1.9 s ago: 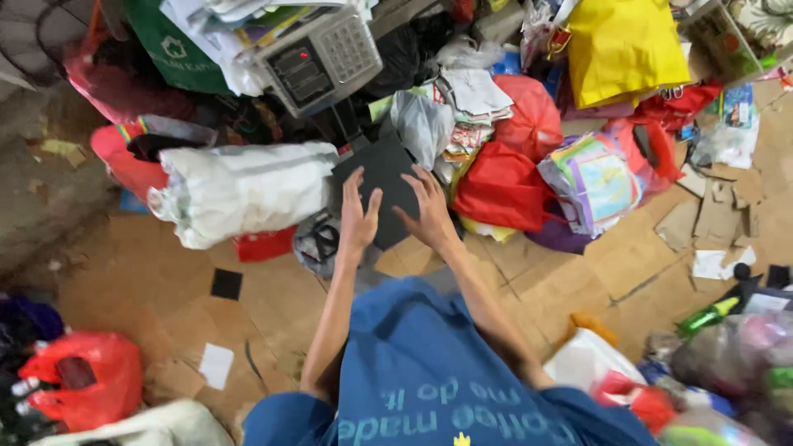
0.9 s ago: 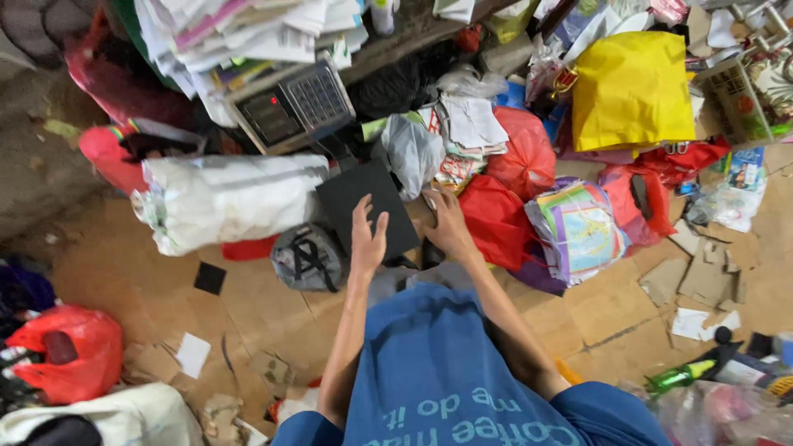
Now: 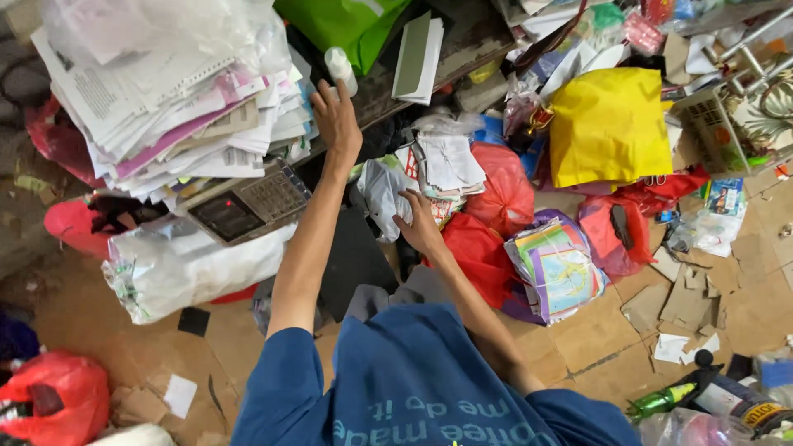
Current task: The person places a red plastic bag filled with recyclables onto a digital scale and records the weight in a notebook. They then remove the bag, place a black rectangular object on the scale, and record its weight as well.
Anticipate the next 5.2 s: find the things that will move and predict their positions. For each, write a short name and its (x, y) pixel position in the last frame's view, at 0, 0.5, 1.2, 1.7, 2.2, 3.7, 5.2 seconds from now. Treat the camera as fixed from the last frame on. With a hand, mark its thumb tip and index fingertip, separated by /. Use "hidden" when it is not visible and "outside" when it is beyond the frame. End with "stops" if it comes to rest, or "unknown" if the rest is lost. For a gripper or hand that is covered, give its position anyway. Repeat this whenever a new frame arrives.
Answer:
small white plastic bottle: hidden (374, 189) (410, 251) (373, 266) (343, 310) (290, 254) (330, 274)
left hand: (344, 113)/(339, 80) (381, 207)/(360, 182) (318, 312)/(307, 296) (331, 321)/(314, 299) (334, 345)/(313, 317) (267, 295)/(237, 284) (314, 326)/(290, 298)
right hand: (395, 217)/(401, 190) (375, 225)/(392, 186) (376, 275)/(383, 256) (348, 299)/(347, 275) (316, 344)/(316, 316) (281, 294)/(268, 254) (328, 313)/(336, 266)

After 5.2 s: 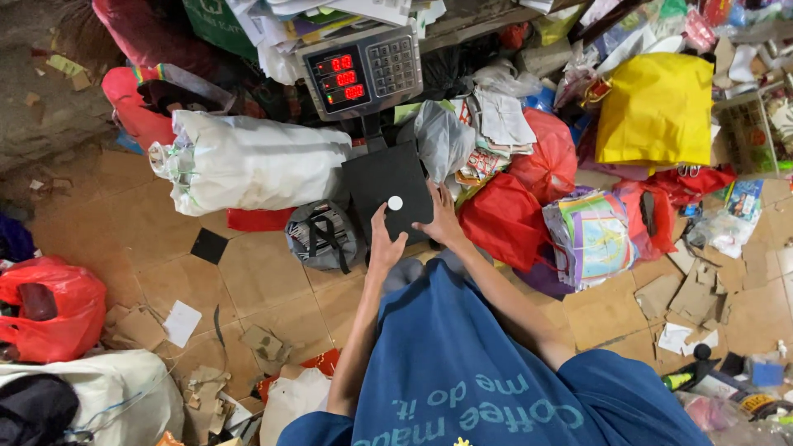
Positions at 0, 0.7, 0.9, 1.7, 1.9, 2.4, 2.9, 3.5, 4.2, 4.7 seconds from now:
small notebook with green cover: outside outside outside (479, 85) (408, 165) (383, 187) (375, 186) (386, 190) (389, 188) (387, 180)
blue pencil: hidden hidden hidden hidden hidden hidden (380, 188) (390, 184) (454, 152) (444, 154)
left hand: (405, 233)/(385, 203) (458, 179)/(432, 151) (458, 172)/(437, 150) (431, 189)/(417, 178) (422, 184)/(391, 167) (387, 200)/(360, 181) (397, 242)/(380, 223) (389, 227)/(383, 214) (370, 227)/(376, 219) (380, 199)/(346, 186)
right hand: (413, 227)/(430, 179) (536, 66)/(556, 65) outside/(558, 10) (496, 111)/(501, 110) (442, 179)/(443, 174) (412, 224)/(411, 201) (422, 194)/(424, 170) (407, 201)/(403, 183) (427, 170)/(448, 171) (417, 174)/(441, 175)

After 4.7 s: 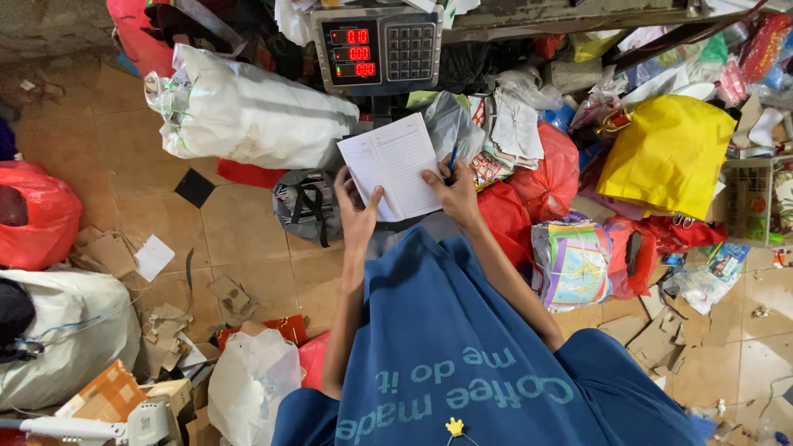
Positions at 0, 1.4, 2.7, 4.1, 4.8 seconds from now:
small notebook with green cover: (392, 168) (369, 189) (396, 187) (391, 202) (399, 199)
blue pencil: (454, 159) (417, 175) (430, 169) (432, 186) (471, 214)
left hand: (380, 188)/(348, 167) (353, 192)/(350, 174) (408, 208)/(376, 167) (407, 220)/(380, 180) (399, 197)/(389, 180)
right hand: (422, 173)/(446, 178) (393, 185)/(406, 181) (406, 191)/(412, 165) (400, 178)/(425, 175) (458, 179)/(450, 169)

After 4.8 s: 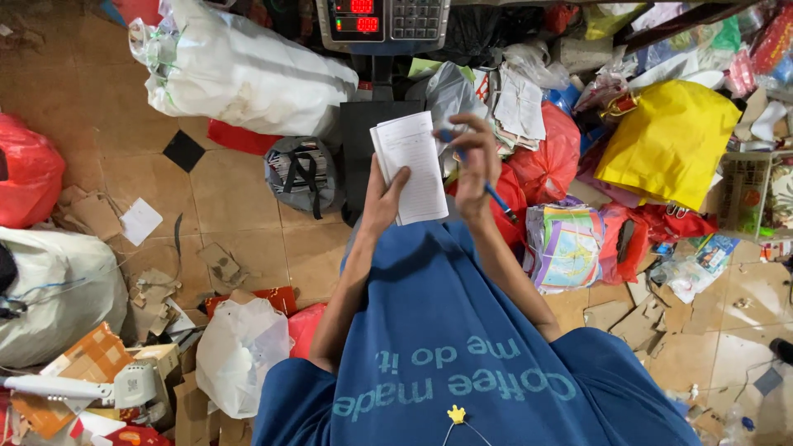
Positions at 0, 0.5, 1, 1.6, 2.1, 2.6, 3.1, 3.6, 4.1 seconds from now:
small notebook with green cover: (410, 168) (441, 201) (448, 211) (432, 197) (426, 190) stops
left hand: (407, 170)/(398, 152) (436, 194)/(422, 174) (444, 199)/(439, 181) (419, 187)/(421, 173) (410, 180)/(417, 167) (412, 180)/(420, 167) (407, 177)/(415, 165) stops
right hand: (474, 148)/(465, 138) (436, 175)/(450, 175) (440, 178)/(456, 180) (429, 164)/(446, 173) (413, 167)/(433, 171) (419, 165)/(440, 171) stops

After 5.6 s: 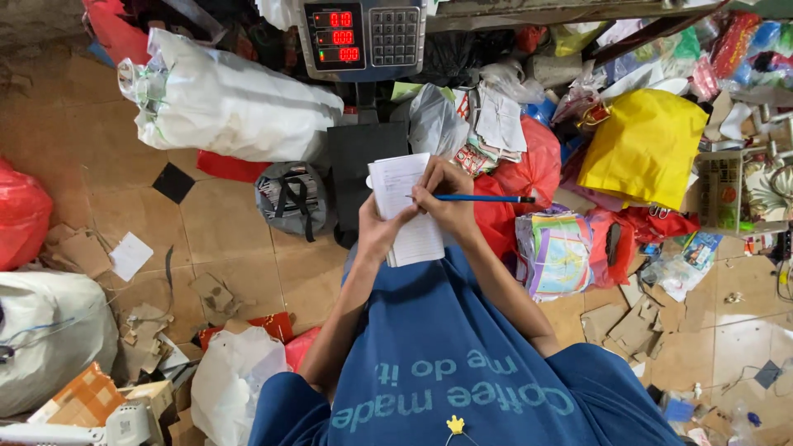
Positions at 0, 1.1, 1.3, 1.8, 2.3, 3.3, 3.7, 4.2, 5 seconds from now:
small notebook with green cover: (406, 209) (396, 206) (388, 208) (365, 195) (364, 197) (366, 201) (369, 206) stops
blue pencil: (478, 198) (493, 189) (440, 152) (388, 113) (394, 125) (409, 118) (404, 122) (395, 117) (390, 123)
left hand: (417, 208)/(408, 191) (409, 204)/(390, 179) (396, 201)/(382, 183) (371, 187)/(355, 171) (371, 187)/(353, 172) (373, 192)/(355, 178) (375, 198)/(360, 183) stops
right hand: (414, 184)/(431, 195) (448, 158)/(436, 169) (419, 134)/(420, 135) (382, 87)/(387, 63) (385, 97)/(392, 49) (401, 89)/(421, 43) (394, 100)/(409, 53) (382, 87)/(392, 42) (376, 100)/(387, 53)

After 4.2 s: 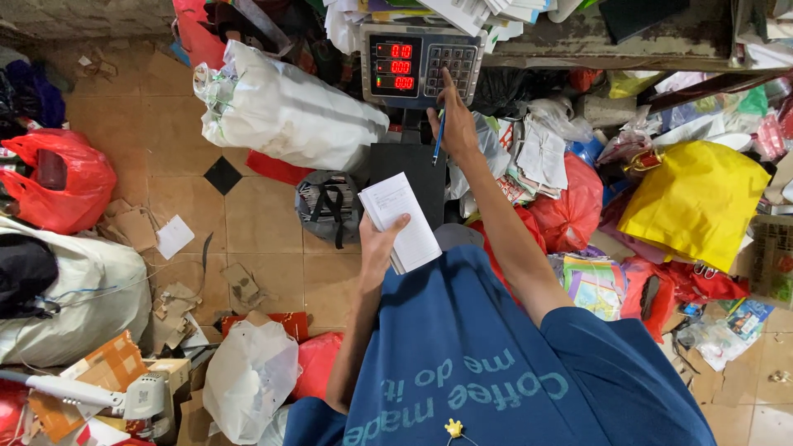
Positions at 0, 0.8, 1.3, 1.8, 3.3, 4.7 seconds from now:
right hand: (431, 109)/(447, 69) (423, 120)/(441, 78) (422, 129)/(434, 108) (426, 123)/(441, 86) (427, 124)/(439, 87) (427, 120)/(440, 107)

